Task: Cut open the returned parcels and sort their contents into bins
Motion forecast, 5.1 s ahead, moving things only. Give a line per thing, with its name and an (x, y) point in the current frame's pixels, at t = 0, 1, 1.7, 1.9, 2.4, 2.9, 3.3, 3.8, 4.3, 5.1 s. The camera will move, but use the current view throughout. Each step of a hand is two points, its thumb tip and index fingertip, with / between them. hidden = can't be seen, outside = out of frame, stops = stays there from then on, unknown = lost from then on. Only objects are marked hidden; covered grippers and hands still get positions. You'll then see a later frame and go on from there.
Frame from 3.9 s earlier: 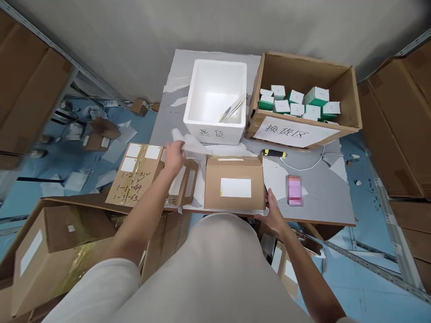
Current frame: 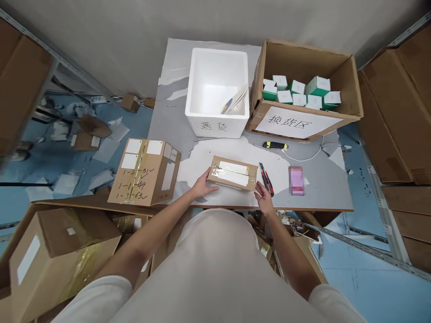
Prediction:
left hand: (218, 188)/(211, 167) (207, 175)/(208, 179) (210, 188)/(210, 181) (209, 176)/(209, 180) (205, 174)/(209, 177) (210, 185)/(208, 175) (210, 173)/(212, 176) (206, 188)/(206, 179) (210, 188)/(211, 183) (214, 179)/(209, 172)
right hand: (254, 193)/(256, 181) (249, 179)/(246, 178) (249, 189)/(247, 190) (251, 180)/(252, 188) (255, 176)/(250, 179) (245, 187)/(248, 176) (250, 178)/(248, 184) (253, 191)/(253, 181) (250, 191)/(248, 185) (263, 177)/(264, 175)

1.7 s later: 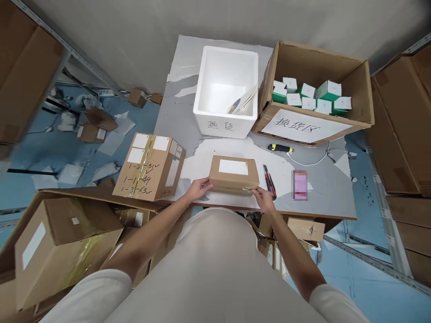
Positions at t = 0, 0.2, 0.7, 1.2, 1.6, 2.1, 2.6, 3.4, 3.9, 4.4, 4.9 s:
red and black utility knife: (269, 182) (269, 182) (269, 182) (269, 182) (269, 182) (269, 182) (269, 182) (268, 177) (267, 166) (231, 174) (233, 172)
left hand: (213, 186)/(214, 179) (213, 175)/(213, 179) (209, 173)/(213, 176) (214, 183)/(212, 173) (214, 172)/(215, 175) (209, 186)/(209, 178) (214, 186)/(214, 182) (218, 178)/(213, 171) (221, 190)/(230, 185) stops
right hand: (252, 190)/(250, 190) (255, 181)/(255, 189) (259, 177)/(253, 180) (248, 188)/(252, 177) (254, 179)/(251, 185) (256, 192)/(256, 182) (253, 192)/(251, 186) (266, 179)/(267, 177) (266, 176)/(265, 169) (240, 179)/(224, 171) (244, 181)/(227, 171)

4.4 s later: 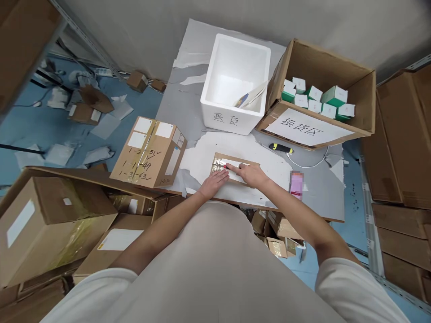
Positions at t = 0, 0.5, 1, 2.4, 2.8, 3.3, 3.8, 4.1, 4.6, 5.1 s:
red and black utility knife: (232, 169) (235, 167) (276, 180) (285, 180) (281, 188) (268, 171) (265, 178) (258, 194) (275, 165) (277, 173)
left hand: (221, 181)/(230, 178) (221, 180)/(230, 177) (220, 181)/(230, 177) (236, 181)/(236, 156) (236, 180)/(236, 155) (229, 172)/(224, 158) (222, 174)/(221, 161) (228, 147)/(227, 136) (215, 170)/(206, 167) (228, 176)/(226, 153)
right hand: (242, 173)/(227, 165) (245, 176)/(230, 164) (282, 185)/(263, 176) (268, 190)/(268, 180) (271, 201)/(268, 191) (251, 175)/(246, 171) (253, 179)/(249, 177) (249, 190)/(245, 189) (263, 167)/(261, 166) (263, 179)/(260, 175)

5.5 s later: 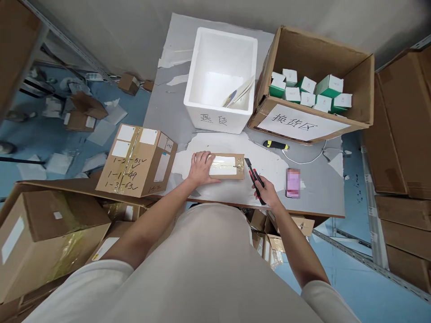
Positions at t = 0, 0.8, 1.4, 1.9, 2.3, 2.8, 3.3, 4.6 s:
small taped cardboard parcel: (223, 166) (223, 167) (223, 165) (223, 176) (221, 177) (224, 175) (225, 171) (228, 172)
red and black utility knife: (255, 180) (259, 186) (261, 186) (250, 179) (252, 178) (255, 176) (219, 172) (259, 190)
left hand: (220, 180)/(215, 156) (220, 181)/(215, 158) (216, 183)/(205, 154) (204, 170)/(204, 165) (201, 189)/(201, 178) (208, 180)/(207, 169) (213, 182)/(220, 179) (220, 185)/(220, 157)
right hand: (255, 180)/(253, 178) (260, 191)/(255, 186) (260, 188)/(257, 187) (250, 180)/(249, 178) unknown

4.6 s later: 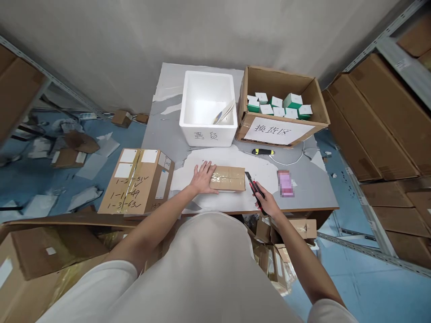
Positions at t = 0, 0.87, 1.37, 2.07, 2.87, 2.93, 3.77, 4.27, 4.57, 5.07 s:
red and black utility knife: (255, 191) (263, 202) (254, 198) (241, 193) (248, 185) (247, 186) (246, 184) (250, 188) (250, 189) (259, 195)
left hand: (219, 192)/(216, 167) (221, 190)/(215, 166) (217, 198)/(209, 184) (208, 167)/(207, 162) (215, 187)/(213, 162) (215, 187)/(213, 162) (216, 188)/(212, 162) (215, 185)/(211, 163) stops
right hand: (256, 193)/(257, 182) (265, 206)/(265, 195) unknown

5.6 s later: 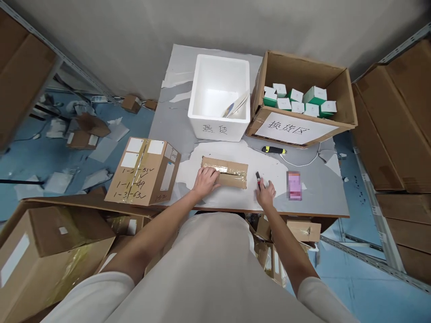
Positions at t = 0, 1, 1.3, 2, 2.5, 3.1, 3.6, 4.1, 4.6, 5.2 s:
small taped cardboard parcel: (224, 173) (225, 170) (226, 170) (224, 174) (226, 169) (213, 155) stops
red and black utility knife: (259, 182) (264, 197) stops
white foam sleeve: hidden (226, 171) (226, 171) (215, 166) (214, 161) (201, 172) (203, 191) (174, 164) (176, 178) (176, 178)
green and white numbered book: hidden hidden hidden hidden hidden hidden (226, 183) (239, 174) (246, 156) (242, 169)
left hand: (220, 184)/(219, 175) (217, 184)/(218, 177) (217, 178)/(212, 160) (216, 185)/(208, 160) (220, 180)/(207, 157) (229, 198)/(228, 170) (202, 170)/(214, 164) (166, 162)/(166, 158) (214, 186)/(203, 165) (221, 186)/(219, 170)
right hand: (258, 186)/(262, 175) (245, 153)/(243, 148) (245, 164)/(235, 157) (217, 177)/(220, 167) (229, 168)/(228, 162) (227, 193)/(225, 174) (252, 194)/(256, 174) (254, 194)/(256, 180) (253, 181)/(257, 169) (272, 141)/(265, 139)

